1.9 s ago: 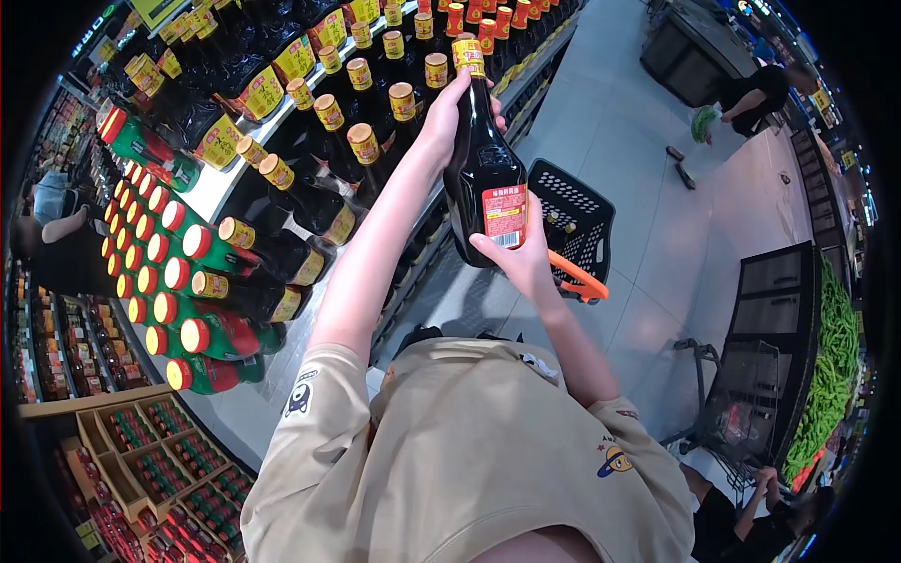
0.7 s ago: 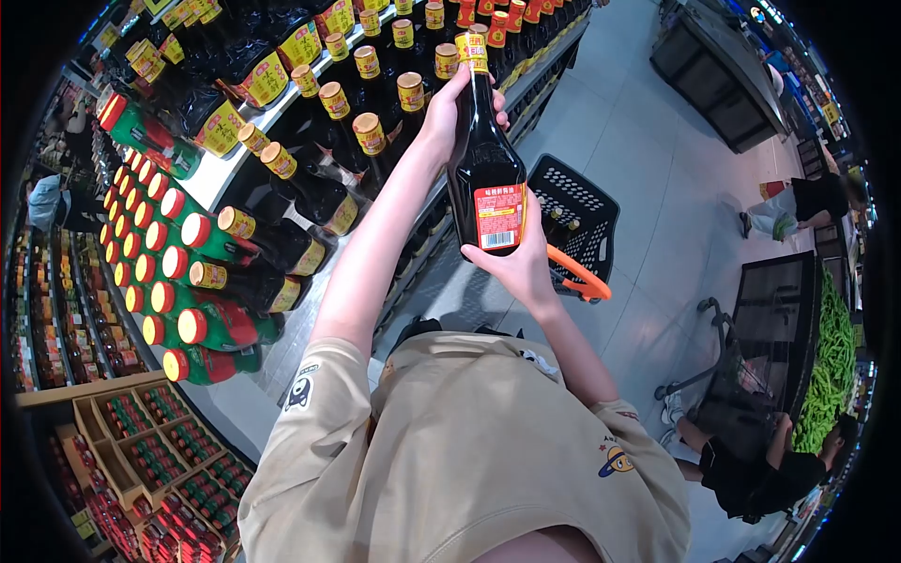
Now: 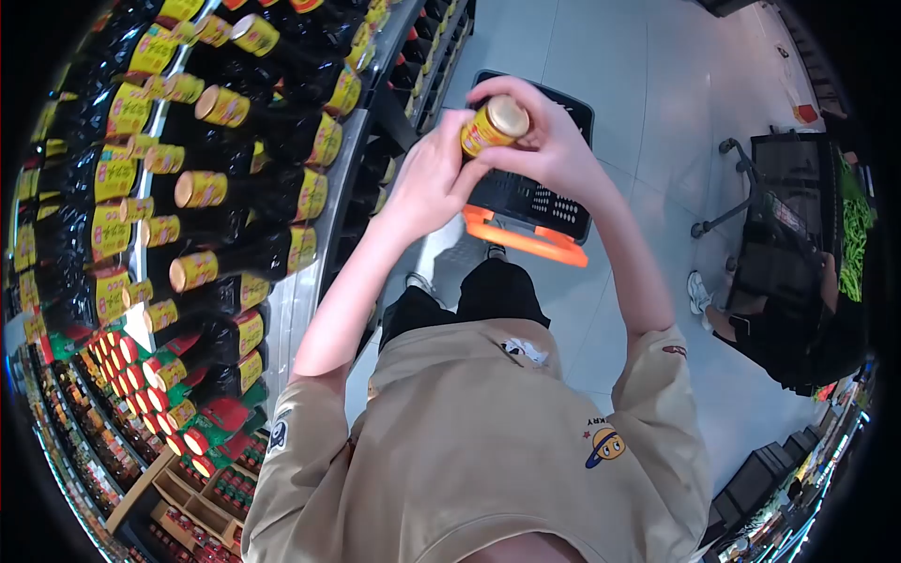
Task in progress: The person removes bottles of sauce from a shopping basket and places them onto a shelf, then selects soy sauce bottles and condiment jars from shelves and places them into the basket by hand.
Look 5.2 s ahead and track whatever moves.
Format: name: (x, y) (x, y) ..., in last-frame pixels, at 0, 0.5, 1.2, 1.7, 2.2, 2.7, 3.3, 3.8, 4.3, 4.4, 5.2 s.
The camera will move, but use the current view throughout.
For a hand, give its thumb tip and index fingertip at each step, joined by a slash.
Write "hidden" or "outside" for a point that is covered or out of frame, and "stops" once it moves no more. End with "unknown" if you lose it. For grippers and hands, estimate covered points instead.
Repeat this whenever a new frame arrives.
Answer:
dark soy sauce bottle with yellow cap: (481, 144) (523, 130) (506, 156) (390, 457) stops
black shopping basket with orange handle: (538, 176) (538, 176) (503, 139) (511, 134) (538, 191) (551, 278) (568, 346) (531, 396) (475, 457) (469, 469) (404, 525)
left hand: (488, 157)/(471, 118) (518, 202)/(506, 181) (511, 214)/(506, 220) (494, 217)/(479, 217) (492, 241)/(507, 247) (530, 366)/(542, 360) (632, 383)/(634, 365) (602, 371)/(605, 343) (541, 449)/(530, 439) (535, 458)/(518, 459) (434, 520)/(435, 519)
right hand: (483, 153)/(479, 103) (528, 136)/(540, 133) (503, 152)/(515, 157) (524, 165)/(531, 163) (614, 248)/(611, 237) (589, 359)/(585, 347) (661, 342)/(650, 334) (594, 338)/(582, 344) (509, 420)/(507, 420) (497, 433)/(495, 434) (418, 519)/(416, 518)

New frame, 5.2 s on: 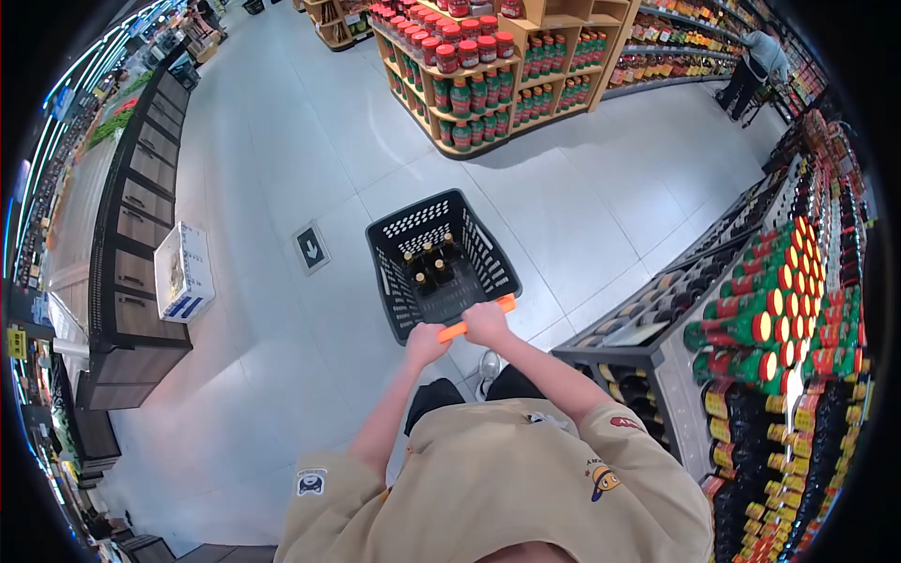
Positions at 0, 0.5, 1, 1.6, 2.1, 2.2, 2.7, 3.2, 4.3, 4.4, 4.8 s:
black shopping basket with orange handle: (442, 265) (416, 173) (395, 123) (440, 103) (476, 105) (482, 106) (522, 110) (553, 117) (552, 96) (553, 95) (568, 88)
left hand: (451, 340)/(447, 336) (419, 250)/(416, 246) (427, 188)/(422, 186) (507, 149)/(494, 141) (429, 257)/(422, 261) (431, 267)/(426, 273) (446, 244)/(446, 249) (451, 230)/(449, 235) (411, 128)/(412, 133) (411, 130)/(411, 135) (428, 113)/(426, 119)
right hand: (472, 329)/(474, 327) (450, 232)/(453, 229) (448, 167)/(447, 162) (506, 117)/(502, 114) (536, 101)/(534, 100) (542, 99)/(541, 99) (579, 90)/(577, 90) (598, 83)/(595, 84) (609, 75)/(613, 75) (613, 75)/(617, 76) (629, 73)/(632, 73)

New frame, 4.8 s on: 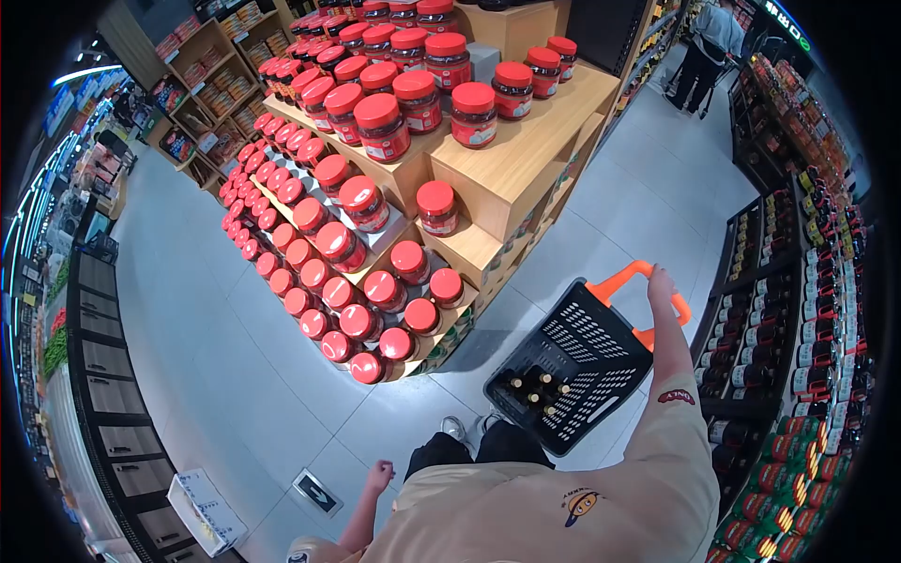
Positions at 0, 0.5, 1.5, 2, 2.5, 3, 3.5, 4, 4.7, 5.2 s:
black shopping basket with orange handle: (569, 369) (578, 351) (586, 347) stops
red-lidded chili bean paste jar: (473, 115) (473, 115) (475, 116) (491, 173) (491, 191) (506, 196) (506, 197) (506, 195) (508, 202) (506, 204)
left hand: (391, 464)/(391, 463) (467, 309)/(460, 297) (494, 141)/(454, 113) (491, 194)/(471, 179) (486, 218)/(467, 193) (447, 202)/(515, 202) (498, 234)/(488, 209) (494, 230)/(487, 208) (463, 216)/(528, 223) (464, 218)/(524, 222)
right hand: (651, 276)/(654, 272) (658, 268)/(661, 254) (569, 339)/(576, 318) (553, 190)/(530, 183) (527, 174)/(499, 176) (536, 162)/(508, 170) (525, 162)/(510, 162) stops

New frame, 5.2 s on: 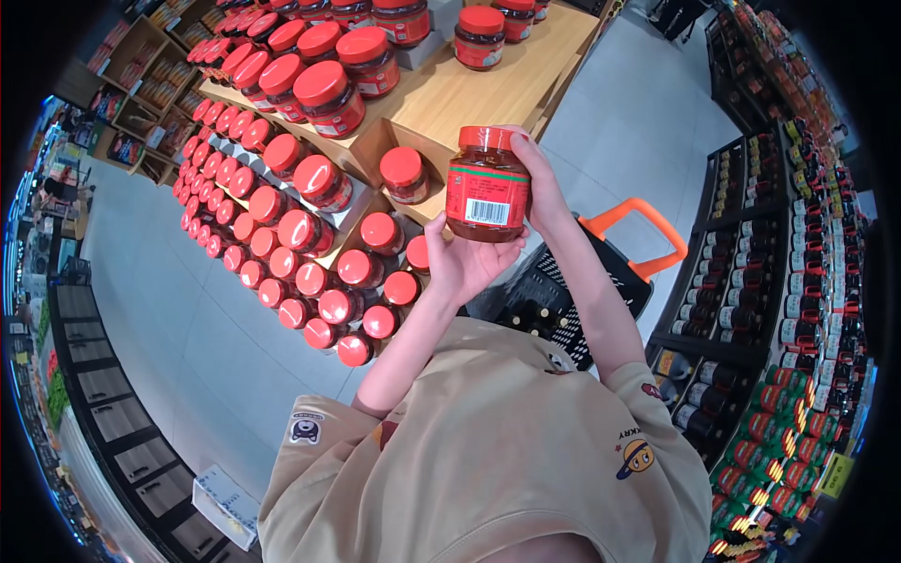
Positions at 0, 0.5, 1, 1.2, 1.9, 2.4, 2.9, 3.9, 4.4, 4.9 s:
red-lidded chili bean paste jar: (487, 184) (505, 204) (573, 280) (579, 280) (533, 284) (531, 278) (531, 287) stops
red-lidded chili bean paste jar: (479, 38) (479, 38) (479, 38) (479, 38) (479, 38) (479, 38) (479, 38) (480, 37) (478, 36) (504, 48)
left hand: (439, 206)/(508, 202) (465, 219)/(512, 213) (539, 288)/(534, 272) (519, 304)/(508, 288) (503, 309)/(501, 307) (503, 311)/(500, 304) (504, 334)/(503, 328) (393, 470)/(390, 468) (375, 461)/(374, 460) (357, 400)/(357, 400)
right hand: (513, 135)/(493, 134) (527, 169)/(512, 156) (583, 279)/(592, 268) (576, 288)/(596, 280) (527, 289)/(539, 277) (525, 286)/(536, 275) (547, 311)/(547, 310) (472, 44)/(504, 15) (467, 34)/(484, 14) (497, 32)/(513, 23)

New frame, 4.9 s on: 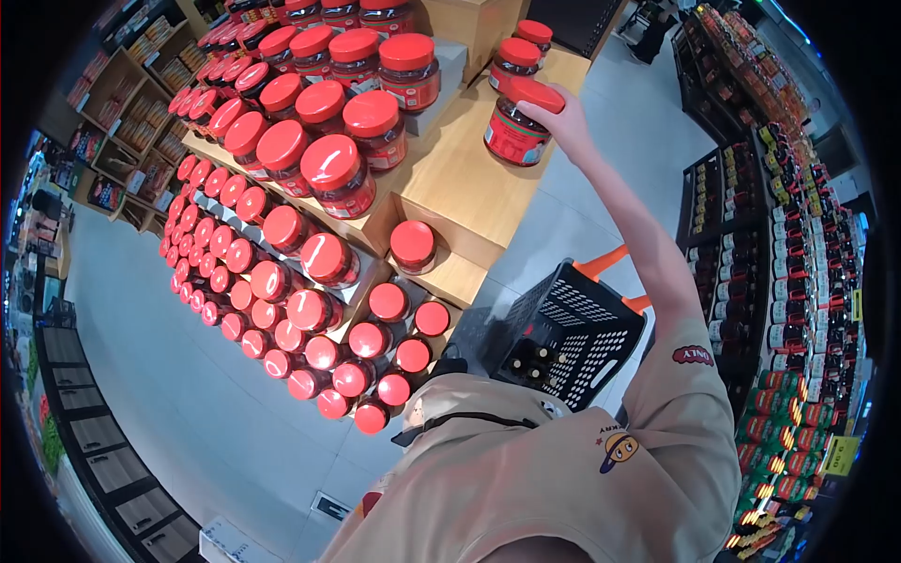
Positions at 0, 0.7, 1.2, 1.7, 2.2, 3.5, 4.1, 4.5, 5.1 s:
red-lidded chili bean paste jar: (522, 122) (638, 280) (639, 288) (640, 292) (619, 283) (599, 314) (555, 328) (539, 327) (538, 334)
left hand: (391, 472)/(390, 472) (621, 338)/(608, 281) (627, 332)/(622, 289) (613, 328)/(603, 281) (614, 327)/(589, 274) (582, 337)/(569, 299) (509, 370)/(494, 358) (500, 363)/(497, 365) (503, 367)/(492, 359)
right hand: (518, 107)/(529, 91) (681, 250)/(645, 241) (702, 257)/(659, 242) (694, 257)/(661, 246) (664, 249)/(643, 240) (613, 315)/(617, 289) (556, 334)/(565, 320) (538, 333)/(543, 317) (575, 354)/(579, 343)

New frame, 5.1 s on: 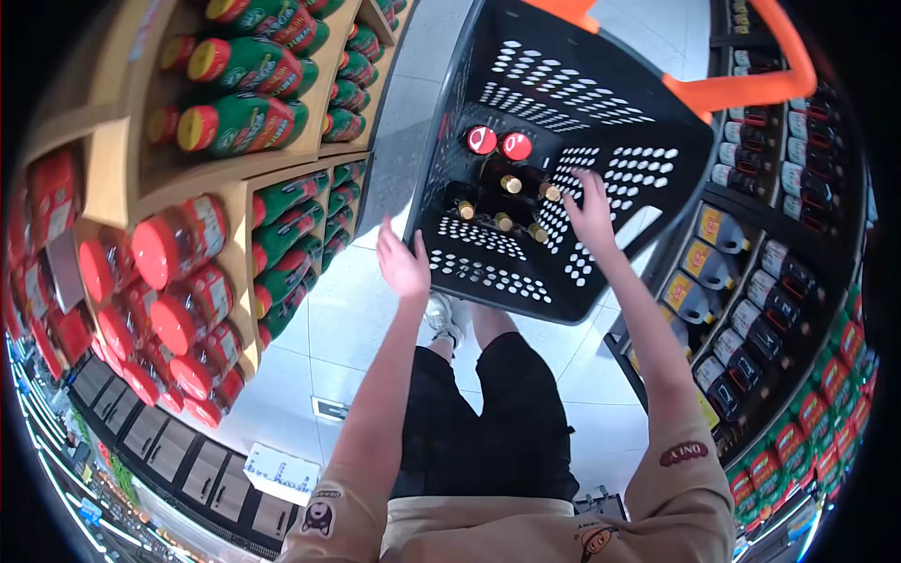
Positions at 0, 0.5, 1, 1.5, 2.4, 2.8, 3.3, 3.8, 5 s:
black shopping basket with orange handle: (549, 162) (539, 194) (473, 258) (414, 384) (382, 462) (368, 484) (335, 499) (293, 477) (193, 468)
left hand: (417, 238)/(388, 229) (449, 275)/(447, 280) (377, 328)/(374, 332) (422, 464)/(424, 460) (428, 487)/(429, 481) (436, 496)/(437, 488) (405, 502)/(425, 490) (356, 480)/(354, 469) (222, 476)/(228, 471)
right hand: (568, 195)/(576, 173) (588, 448)/(602, 432) (711, 380)/(765, 355) (611, 397)/(627, 405) (482, 478)/(496, 484) (445, 496)/(452, 494) (398, 512)/(404, 509) (341, 514)/(340, 506) (216, 482)/(221, 475)

